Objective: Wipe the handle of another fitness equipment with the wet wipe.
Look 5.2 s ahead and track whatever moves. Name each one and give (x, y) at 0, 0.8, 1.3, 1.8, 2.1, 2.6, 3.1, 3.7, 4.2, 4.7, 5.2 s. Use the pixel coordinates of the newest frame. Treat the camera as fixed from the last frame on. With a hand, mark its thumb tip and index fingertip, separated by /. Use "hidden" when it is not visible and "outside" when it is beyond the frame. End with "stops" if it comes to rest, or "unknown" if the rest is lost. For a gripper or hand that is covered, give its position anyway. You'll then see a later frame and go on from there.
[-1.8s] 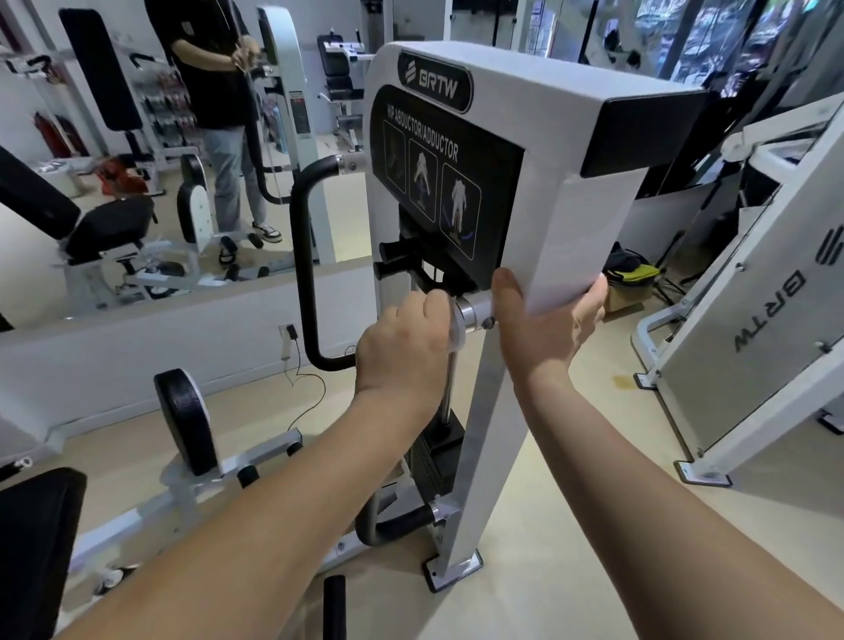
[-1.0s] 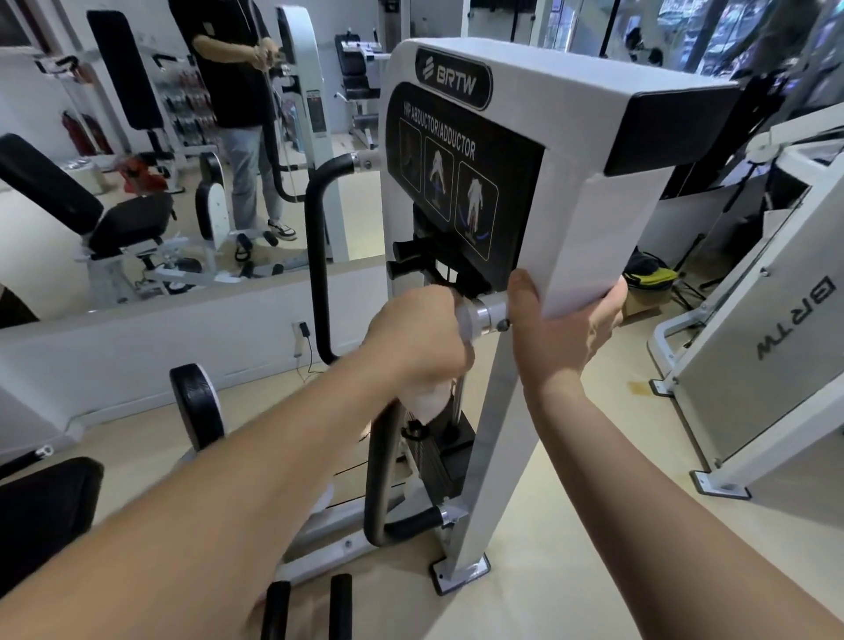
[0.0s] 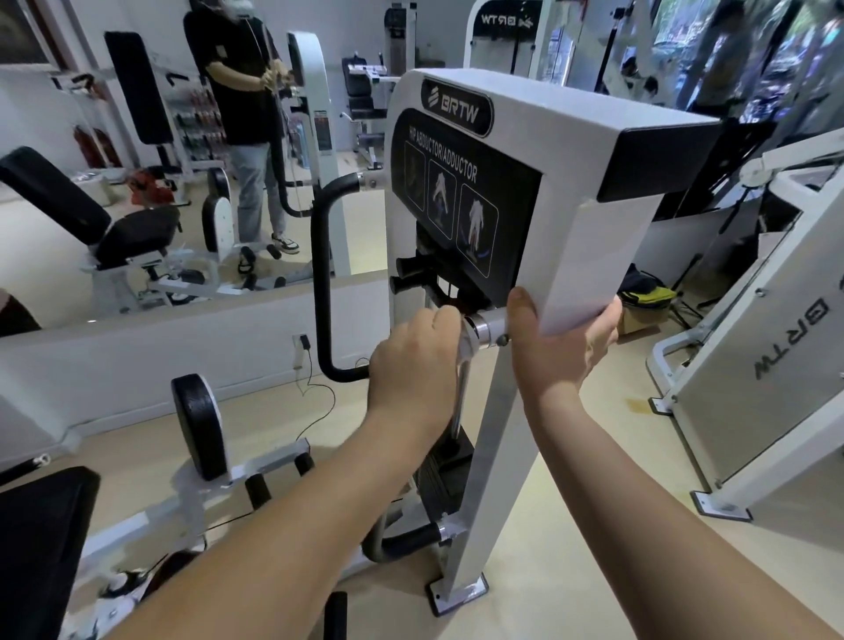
white wet wipe: (466, 340) (425, 393) (438, 364) (415, 373) (429, 422) (420, 367) (422, 364) (417, 366) (385, 462) (390, 434) (400, 419)
left hand: (437, 347)/(446, 338) (455, 370)/(451, 356) (422, 372)/(428, 347) (425, 383)/(424, 348) (441, 360)/(438, 343) (430, 381)/(425, 356) (421, 374)/(425, 355) (431, 376)/(427, 351) (419, 452)/(401, 454) (421, 417)/(406, 416) (415, 427)/(402, 371)
right hand: (517, 290)/(612, 291) (520, 292)/(611, 289) (520, 356)/(496, 310) (495, 353)/(479, 311) (498, 352)/(481, 306) (503, 353)/(480, 305) (491, 356)/(482, 310) stops

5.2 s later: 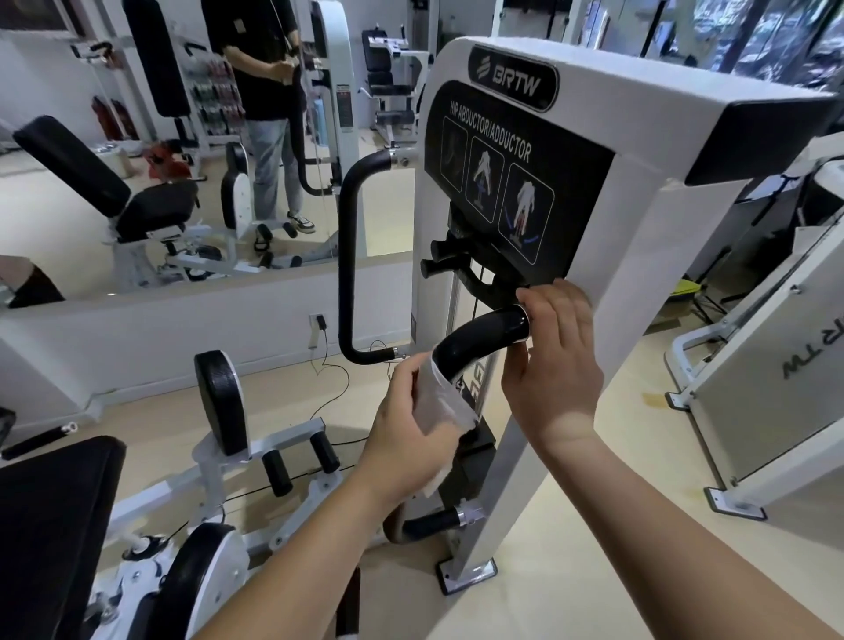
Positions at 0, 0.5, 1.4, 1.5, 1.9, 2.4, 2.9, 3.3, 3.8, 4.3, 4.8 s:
white wet wipe: (439, 406) (438, 383) (455, 439) (460, 431) (440, 477) (441, 488) (428, 497) (386, 549) (365, 540) (346, 446) (425, 427)
left hand: (454, 415)/(444, 357) (458, 386)/(438, 363) (467, 378)/(451, 352) (482, 362)/(459, 324) (444, 444)/(436, 390) (460, 396)/(437, 381) (399, 469)/(409, 420) (392, 495)/(384, 484) (375, 469)/(389, 481) (325, 399)/(337, 403) (431, 436)/(423, 406)
right hand: (530, 346)/(527, 296) (524, 345)/(525, 295) (522, 370)/(575, 315) (528, 398)/(606, 359) (515, 413)/(566, 412) (514, 405)/(578, 384) (516, 403)/(584, 388) (389, 492)/(382, 519) (381, 475)/(389, 494) (464, 458)/(463, 454) (473, 451)/(469, 448)

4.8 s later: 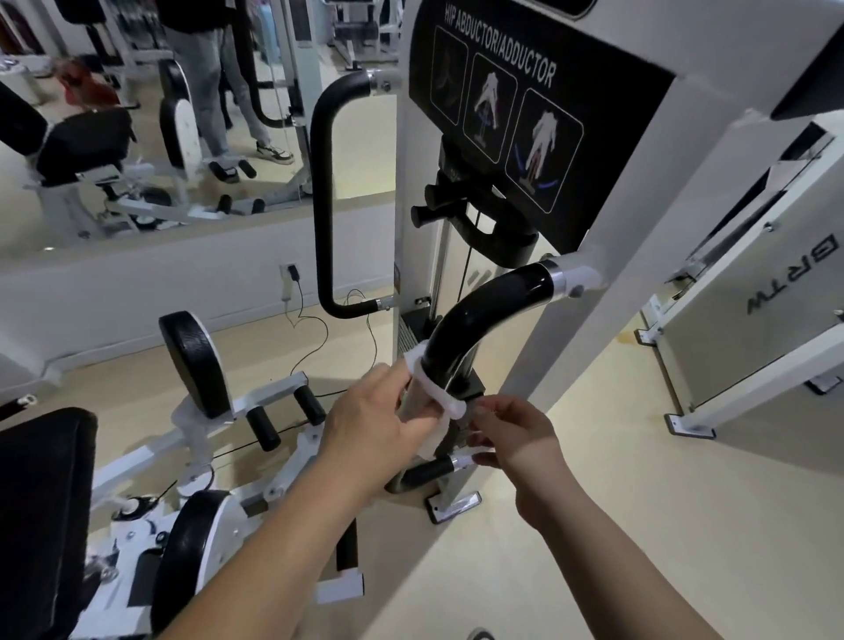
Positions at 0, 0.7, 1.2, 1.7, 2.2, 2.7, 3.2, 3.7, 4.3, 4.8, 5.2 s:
white wet wipe: (433, 396) (436, 385) (443, 346) (440, 355) (453, 369) (410, 442) (401, 442) (411, 409) (446, 388) (436, 433) (434, 433)
left hand: (440, 405)/(429, 373) (453, 374)/(438, 376) (474, 343)/(462, 324) (465, 354)/(455, 343) (466, 367)/(446, 369) (429, 451)/(416, 386) (397, 408)/(399, 399) (406, 418)/(419, 378) (468, 387)/(438, 384) (444, 440)/(426, 399) (432, 432)/(419, 397)
right hand: (480, 415)/(476, 411) (522, 356)/(582, 337) (523, 358)/(583, 333) (522, 359)/(585, 331) (526, 358)/(587, 337) stops

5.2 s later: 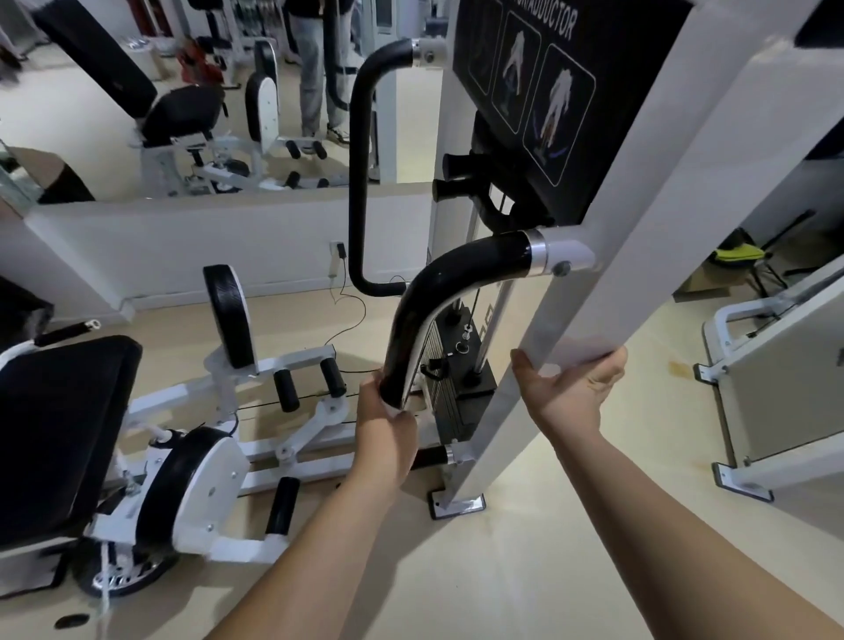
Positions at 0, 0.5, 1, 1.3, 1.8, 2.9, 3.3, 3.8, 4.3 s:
white wet wipe: (406, 406) (394, 546) (388, 499) (456, 408) (395, 369) (410, 390) (409, 383) (405, 385) (391, 382)
left hand: (405, 406)/(397, 368) (381, 504)/(394, 489) (359, 474)/(352, 481) (346, 454)/(350, 444) (333, 428)/(343, 425) (330, 440)/(340, 435) (324, 444)/(336, 433) (318, 440)/(332, 433) (307, 435)/(317, 430)
right hand: (516, 353)/(603, 340) (424, 472)/(414, 488) (431, 453)/(417, 471) (462, 392)/(451, 384) (375, 392)/(373, 395) (385, 415)/(403, 400) (387, 413)/(397, 387) (384, 415)/(398, 387) (383, 413)/(387, 386)

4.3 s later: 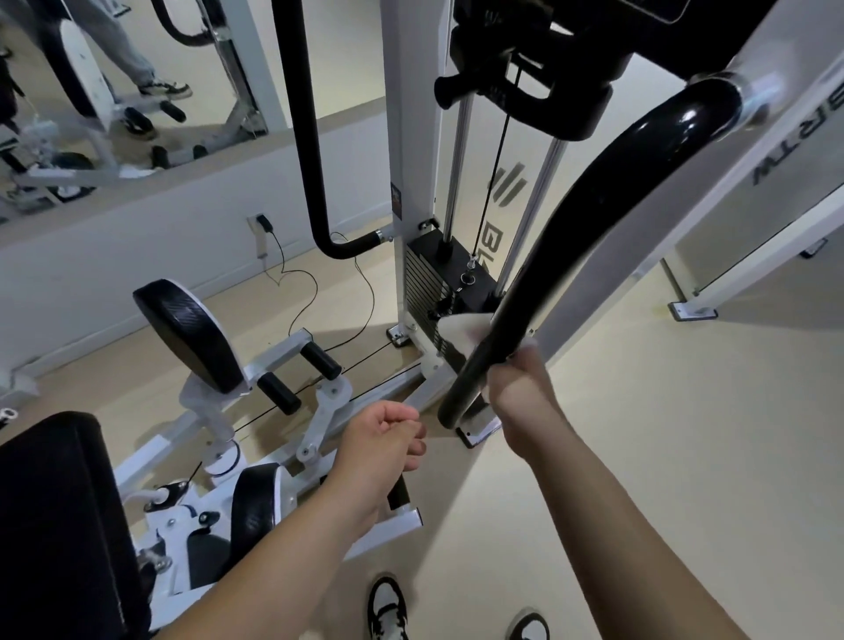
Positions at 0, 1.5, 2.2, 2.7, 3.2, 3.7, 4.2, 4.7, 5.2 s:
white wet wipe: (477, 335) (447, 367) (444, 394) (455, 418) (448, 412) (445, 429) (486, 389) (484, 377) (475, 402)
left hand: (409, 428)/(415, 417) (459, 358)/(463, 360) (476, 388)/(475, 371) (472, 414)/(471, 423) (476, 418)/(456, 403) (461, 431)/(466, 438) (499, 393)/(490, 381) (475, 387)/(498, 365) (470, 410)/(484, 379)
right hand: (483, 371)/(473, 341) (481, 422)/(468, 393) (475, 427)/(466, 411) (467, 417)/(459, 400) (470, 420)/(471, 413) (466, 419)/(460, 404) (470, 418)/(470, 412) (467, 424)/(461, 406) (490, 408)/(481, 383)

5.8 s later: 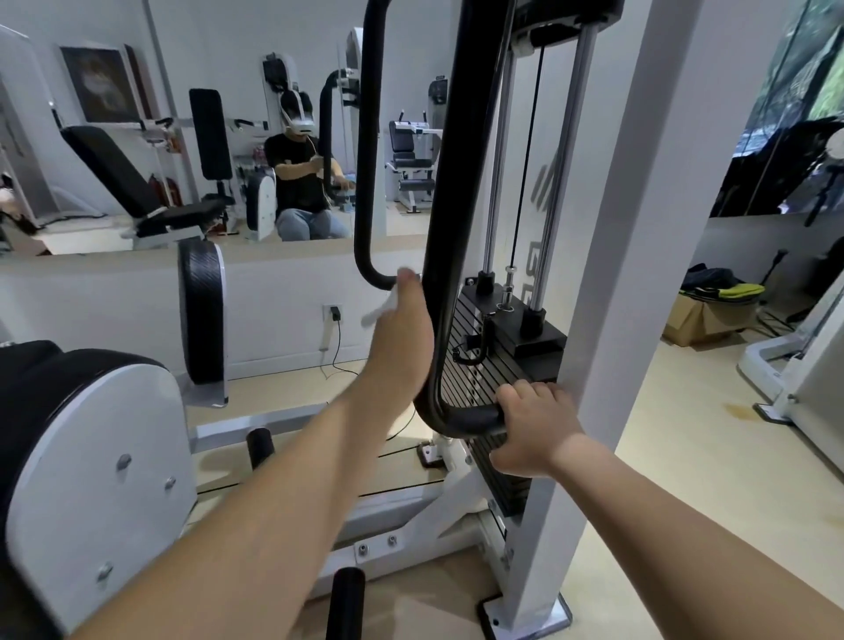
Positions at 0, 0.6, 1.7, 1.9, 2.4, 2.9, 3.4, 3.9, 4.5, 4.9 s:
white wet wipe: (384, 306) (465, 323) (444, 334) (440, 336) (453, 335) (460, 337) (441, 493) (522, 424) (529, 395) (528, 391)
left hand: (408, 267)/(430, 282) (415, 250)/(457, 287) (403, 356)/(445, 359) (411, 297)/(451, 310) (411, 290)/(455, 317) (411, 277)/(453, 302) (414, 437)/(423, 450) (506, 462)/(501, 392) (533, 409)/(518, 400) (529, 406)/(516, 398)
right hand: (501, 449)/(499, 411) (498, 449)/(498, 411) (499, 451)/(500, 412) (499, 450)/(501, 411) (503, 452)/(503, 413) (500, 452)/(503, 414) (495, 455)/(490, 405) (559, 362)/(646, 348) (565, 356)/(642, 346) (566, 357)/(645, 345)

